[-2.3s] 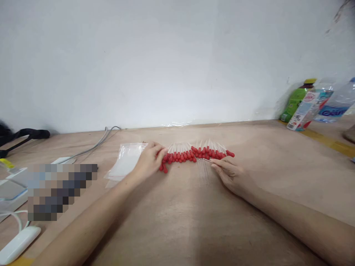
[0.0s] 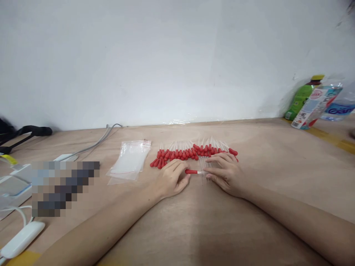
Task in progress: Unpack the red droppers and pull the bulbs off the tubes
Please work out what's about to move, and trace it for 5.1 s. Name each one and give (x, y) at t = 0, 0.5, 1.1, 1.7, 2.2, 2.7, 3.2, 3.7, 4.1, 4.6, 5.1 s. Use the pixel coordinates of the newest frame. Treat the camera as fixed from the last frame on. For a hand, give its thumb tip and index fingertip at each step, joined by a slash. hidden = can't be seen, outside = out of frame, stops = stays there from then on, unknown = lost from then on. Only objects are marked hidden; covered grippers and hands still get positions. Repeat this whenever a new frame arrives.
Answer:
red rubber bulb: (191, 171) (194, 175) (194, 177) (189, 175) (149, 149) (151, 158) hidden hidden hidden (152, 161) (152, 161)
clear glass tube: (203, 173) (204, 175) (203, 177) (206, 176) (216, 162) (214, 167) (213, 170) hidden hidden hidden hidden
red rubber bulb: hidden hidden hidden hidden (159, 154) (159, 154) (159, 153) (158, 152) (166, 146) (188, 170) (188, 171)
clear glass tube: hidden hidden hidden hidden (161, 146) (161, 146) (161, 145) (160, 145) (168, 134) (200, 170) (200, 172)
left hand: (190, 175)/(191, 168) (198, 179)/(199, 174) (197, 179)/(198, 179) (190, 176)/(193, 176) (153, 151)/(152, 153) (154, 152)/(149, 159) (163, 153)/(158, 154) (160, 152)/(157, 151) (166, 151)/(166, 148) (184, 173)/(187, 170) (190, 177)/(193, 168)
right hand: (209, 174)/(203, 171) (204, 179)/(197, 171) (207, 180)/(198, 176) (216, 179)/(206, 174) (223, 167)/(218, 163) (217, 169)/(213, 166) (214, 172)/(212, 168) (215, 167)/(213, 167) (216, 164)/(213, 156) (203, 168)/(199, 167) (204, 172)/(201, 172)

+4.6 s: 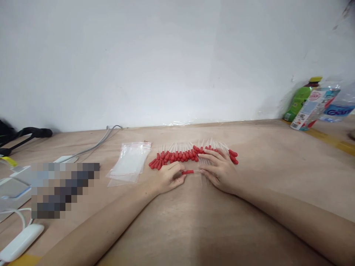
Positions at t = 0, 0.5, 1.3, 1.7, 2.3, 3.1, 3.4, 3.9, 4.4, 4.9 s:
red rubber bulb: (188, 171) (188, 173) (192, 178) (190, 180) (188, 181) (147, 156) hidden hidden hidden (149, 162)
clear glass tube: (200, 171) (200, 173) (201, 179) (200, 181) (199, 181) (202, 165) (201, 168) hidden hidden hidden
red rubber bulb: hidden hidden hidden hidden hidden (163, 156) (163, 156) (162, 156) (166, 149) (191, 171)
clear glass tube: hidden hidden hidden hidden hidden (164, 148) (164, 148) (164, 148) (173, 141) (203, 168)
left hand: (184, 175)/(187, 172) (190, 178)/(193, 169) (192, 180)/(193, 178) (192, 182)/(191, 182) (188, 181)/(190, 182) (155, 157)/(151, 158) (158, 150)/(155, 151) (168, 157)/(166, 157) (164, 150)/(163, 151) (185, 175)/(187, 173)
right hand: (203, 170)/(199, 169) (204, 174)/(201, 174) (202, 181)/(197, 180) (203, 183)/(198, 181) (212, 183)/(202, 179) (205, 165)/(203, 169) (201, 167)/(203, 174) (195, 173)/(198, 173) (190, 180)/(195, 171) (209, 173)/(204, 162)

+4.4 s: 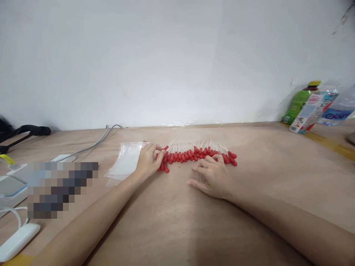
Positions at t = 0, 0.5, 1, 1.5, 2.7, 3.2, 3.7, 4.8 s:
red rubber bulb: (165, 149) (190, 172) (191, 177) (192, 181) (147, 156) hidden hidden (147, 161)
clear glass tube: (172, 142) (202, 169) (201, 177) (201, 182) (200, 167) (197, 175) hidden hidden
red rubber bulb: hidden hidden hidden hidden (162, 156) (161, 155) (162, 151) (191, 178)
clear glass tube: hidden hidden hidden hidden (163, 148) (163, 147) (168, 142) (201, 179)
left hand: (163, 150)/(162, 152) (183, 176)/(186, 174) (195, 182)/(196, 176) (195, 182)/(195, 181) (153, 154)/(149, 159) (165, 156)/(158, 159) (161, 152)/(159, 156) (192, 179)/(194, 176)
right hand: (189, 181)/(193, 172) (208, 175)/(203, 163) (203, 177)/(202, 178) (202, 183)/(197, 182) (202, 167)/(199, 169) (193, 186)/(195, 174) (204, 168)/(202, 164) (198, 179)/(194, 178)

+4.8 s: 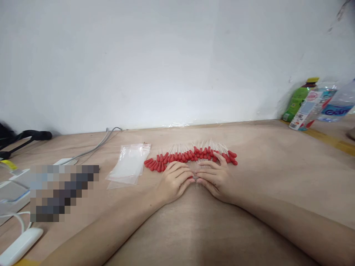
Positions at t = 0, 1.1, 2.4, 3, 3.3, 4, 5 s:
red rubber bulb: (192, 178) (188, 182) hidden hidden (147, 162) stops
red rubber bulb: hidden (158, 158) (157, 157) (163, 150) (187, 172) (190, 176) (187, 184)
clear glass tube: hidden hidden hidden (171, 143) (199, 173) (200, 177) (197, 184)
left hand: (193, 180)/(195, 176) (189, 183)/(190, 183) (159, 154)/(156, 158) (162, 152)/(161, 153) (186, 174)/(185, 173) (192, 181)/(194, 175) (190, 186)/(188, 186)
right hand: (199, 179)/(195, 178) (212, 186)/(200, 184) (191, 186)/(194, 176) (205, 168)/(203, 155) (203, 176)/(199, 167) (200, 178)/(195, 177) (205, 187)/(196, 182)

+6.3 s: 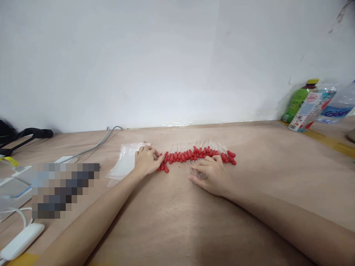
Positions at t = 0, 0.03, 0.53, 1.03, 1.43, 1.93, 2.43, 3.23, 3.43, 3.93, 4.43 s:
red rubber bulb: (161, 155) (161, 155) (159, 150) (187, 170) (189, 175) (190, 177) (189, 181) (188, 182) (187, 182) (153, 146) (144, 153)
clear glass tube: hidden hidden (160, 140) (198, 170) (198, 175) (198, 177) (199, 181) (198, 182) (198, 181) (196, 164) (196, 168)
left hand: (164, 156)/(159, 157) (164, 156)/(159, 158) (158, 151)/(157, 154) (181, 175)/(183, 173) (191, 178)/(192, 173) (190, 178)/(193, 177) (191, 182)/(191, 183) (190, 183)/(189, 185) (189, 183)/(189, 186) (153, 146)/(157, 145) (148, 151)/(147, 152)
right hand: (191, 177)/(192, 171) (190, 179)/(191, 171) (200, 165)/(198, 159) (200, 173)/(195, 166) (199, 175)/(195, 175) (198, 179)/(194, 181) (199, 183)/(194, 181) (208, 184)/(197, 180) (210, 185)/(196, 181) (204, 168)/(199, 164) (198, 168)/(196, 170)

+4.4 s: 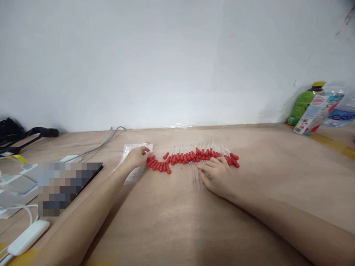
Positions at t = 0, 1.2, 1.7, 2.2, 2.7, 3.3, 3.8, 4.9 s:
red rubber bulb: (166, 156) (188, 169) (189, 173) (192, 178) (193, 180) (190, 184) (166, 153) hidden
clear glass tube: (172, 149) (200, 170) (202, 174) (202, 179) (202, 181) (200, 184) (205, 163) (190, 173)
left hand: (151, 152)/(149, 152) (183, 170)/(183, 168) (191, 177)/(192, 166) (195, 181)/(195, 176) (194, 181)/(194, 182) (193, 184)/(192, 186) (166, 153)/(168, 155) (176, 161)/(171, 159)
right hand: (201, 170)/(199, 172) (204, 175)/(201, 159) (203, 175)/(200, 175) (200, 182)/(194, 175) (201, 185)/(195, 181) (205, 186)/(197, 181) (212, 168)/(205, 163) (183, 184)/(188, 179)

